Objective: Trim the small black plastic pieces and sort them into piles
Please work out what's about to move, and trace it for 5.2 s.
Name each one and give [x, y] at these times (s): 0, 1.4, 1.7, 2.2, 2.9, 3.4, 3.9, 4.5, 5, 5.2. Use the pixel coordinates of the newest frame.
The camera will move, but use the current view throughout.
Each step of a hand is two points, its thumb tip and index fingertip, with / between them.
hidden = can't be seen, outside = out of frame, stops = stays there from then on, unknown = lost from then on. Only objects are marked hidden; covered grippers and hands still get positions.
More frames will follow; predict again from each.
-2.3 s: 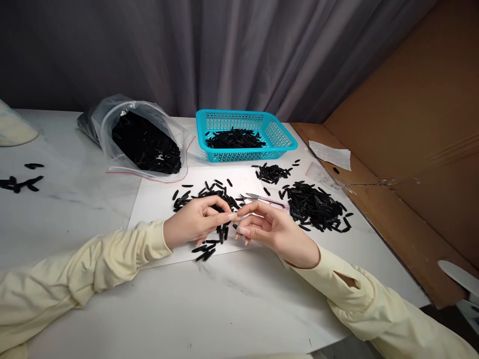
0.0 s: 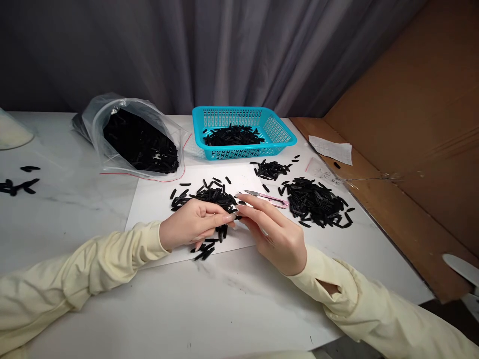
long white craft knife: hidden hidden [272, 253] hidden hidden hidden hidden [264, 233] [295, 218] [289, 196]
small black plastic piece: [237, 214] [201, 210] hidden hidden hidden hidden hidden hidden hidden hidden
left hand: [233, 217]/[233, 228] [207, 176]/[232, 199] [222, 193]/[235, 200] [227, 212]/[238, 204] [228, 211]/[235, 202] [224, 213]/[235, 199] [225, 210]/[234, 202] [229, 208]/[234, 199] [225, 210]/[234, 196] [225, 211]/[232, 194]
right hand: [250, 216]/[233, 210] [211, 214]/[200, 215] [227, 216]/[226, 224] [233, 214]/[232, 228] [233, 217]/[231, 226] [235, 219]/[234, 218] [234, 220]/[232, 219] [259, 203]/[248, 201] [269, 209]/[260, 212] [258, 213]/[262, 228]

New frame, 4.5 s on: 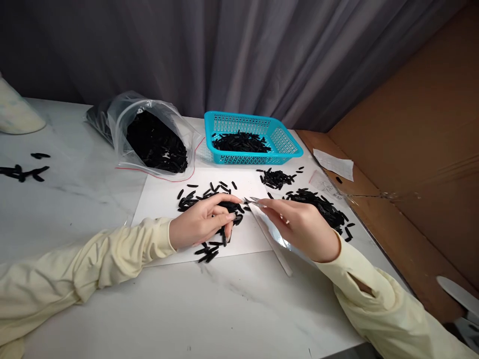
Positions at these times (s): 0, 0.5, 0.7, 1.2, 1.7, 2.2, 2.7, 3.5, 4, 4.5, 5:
long white craft knife: [269, 240] [300, 228] [297, 207] [319, 258] [312, 266] [302, 277] [291, 256] [277, 250] stops
handful of black plastic pieces: [222, 209] [222, 209] [222, 209] [222, 209] [222, 209] [222, 209] [222, 209] [222, 209] [218, 219] [208, 203] [223, 207]
left hand: [237, 213]/[242, 205] [233, 215]/[241, 201] [233, 215]/[240, 200] [229, 212]/[234, 193] [230, 214]/[236, 195] [227, 217]/[235, 197] [231, 208]/[235, 193] [244, 168]/[250, 168] [231, 173]/[237, 184] [203, 190]/[215, 180] [234, 233]/[229, 183]
right hand: [266, 211]/[254, 207] [276, 218]/[266, 219] [265, 220]/[267, 235] [249, 222]/[249, 231] [246, 223]/[251, 236] [246, 225]/[243, 233] [261, 204]/[255, 206] [242, 208]/[242, 193] [231, 212]/[222, 203] [216, 236]/[199, 227] unknown

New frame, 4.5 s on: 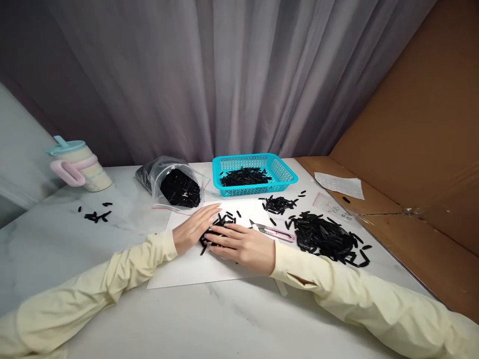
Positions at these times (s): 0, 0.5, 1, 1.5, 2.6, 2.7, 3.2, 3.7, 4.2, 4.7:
handful of black plastic pieces: [218, 231] [232, 235] [235, 225] [214, 217] [220, 241] [223, 242] [228, 245] stops
left hand: [211, 220]/[222, 211] [240, 257]/[234, 212] [240, 229]/[232, 226] [225, 202]/[226, 214] [235, 234]/[236, 235] [238, 239]/[239, 240] [241, 246]/[239, 250] stops
right hand: [222, 258]/[209, 252] [344, 175]/[315, 157] [397, 152]/[364, 127] [244, 227]/[239, 220] [248, 240]/[248, 241] [250, 244]/[250, 244] [247, 247]/[251, 250] [249, 244]/[250, 250] stops

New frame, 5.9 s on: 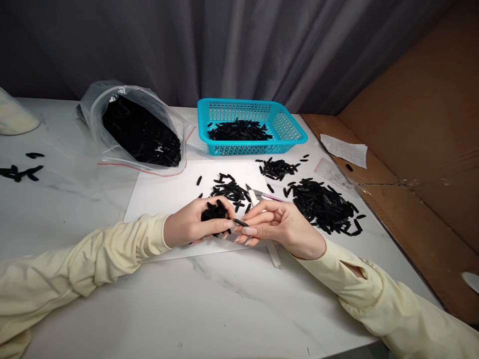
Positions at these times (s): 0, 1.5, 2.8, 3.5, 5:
handful of black plastic pieces: [214, 213] [208, 224] [211, 215] [213, 218] [212, 221]
small black plastic piece: [241, 222] [242, 223] [246, 214] [239, 226] [241, 218]
left hand: [235, 221]/[232, 220] [234, 230]/[237, 238] [233, 213]/[225, 229] [232, 215]/[231, 221] [234, 216]/[233, 225]
right hand: [245, 231]/[247, 223] [261, 221]/[242, 225] [250, 215]/[247, 212] [244, 230]/[244, 222] [251, 223]/[241, 221]

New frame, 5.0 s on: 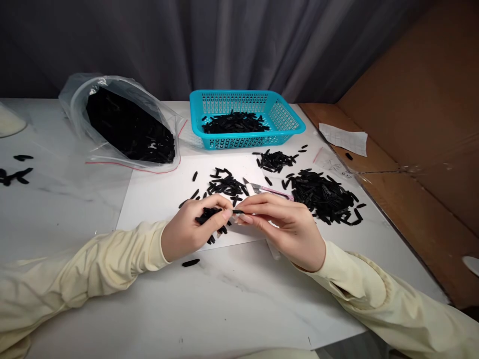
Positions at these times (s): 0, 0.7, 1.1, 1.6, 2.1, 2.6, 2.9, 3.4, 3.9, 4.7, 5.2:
long white craft knife: [272, 246] [272, 246] [263, 226] [314, 162] [322, 209] [326, 182] [324, 184] [325, 184] [313, 284] [278, 255] [278, 255]
handful of black plastic pieces: [208, 216] [209, 216] [211, 220] [210, 228] [212, 235] [213, 239] [213, 240] [213, 240] [212, 232] [205, 208] [194, 188]
small black plastic piece: [238, 211] [239, 211] [239, 213] [240, 218] [240, 221] [241, 225] [241, 225] [241, 225] [236, 219] [241, 201] hidden
left hand: [230, 210]/[230, 220] [230, 209]/[230, 218] [230, 214]/[231, 220] [224, 222]/[231, 229] [207, 229]/[233, 234] [211, 229]/[233, 236] [211, 229]/[232, 237] [207, 231]/[231, 237] [210, 226]/[226, 231] [222, 202]/[223, 209] [211, 172]/[213, 184]
right hand: [248, 216]/[237, 215] [246, 215]/[237, 215] [260, 203]/[247, 199] [277, 191]/[274, 200] [261, 220]/[262, 224] [255, 221]/[258, 223] [254, 223]/[257, 224] [254, 224]/[259, 226] [255, 230]/[245, 236] [249, 203]/[234, 190] [243, 130]/[234, 122]

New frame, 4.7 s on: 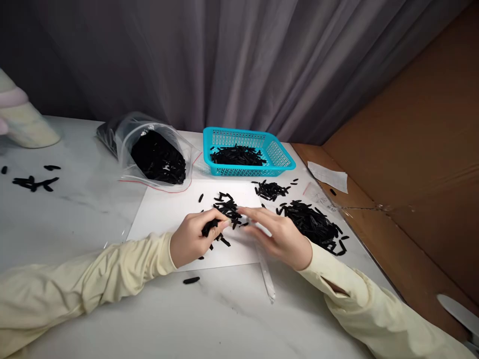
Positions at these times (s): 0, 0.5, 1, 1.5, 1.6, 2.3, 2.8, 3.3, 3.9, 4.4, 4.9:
handful of black plastic pieces: [211, 227] [203, 209] [198, 209] [204, 203] [203, 196] [216, 218] [213, 231] [213, 235] [210, 238] [211, 227] [214, 231]
small black plastic piece: hidden hidden hidden hidden hidden [224, 224] [240, 227] [241, 230] [241, 232] [239, 230] [241, 240]
left hand: [226, 223]/[226, 230] [218, 197]/[218, 207] [214, 196]/[210, 208] [226, 195]/[211, 208] [224, 185]/[209, 203] [232, 209]/[221, 224] [232, 229]/[231, 235] [231, 232]/[237, 231] [231, 234]/[237, 234] [236, 225]/[233, 238] [239, 232]/[235, 244]
right hand: [248, 226]/[236, 214] [246, 165]/[239, 158] [189, 278]/[179, 267] [234, 227]/[224, 225] [234, 224]/[226, 217] [232, 223]/[231, 233] [248, 223]/[246, 224] [248, 223]/[247, 229] [250, 230]/[249, 234] [253, 226]/[255, 235] [252, 240]/[255, 272]

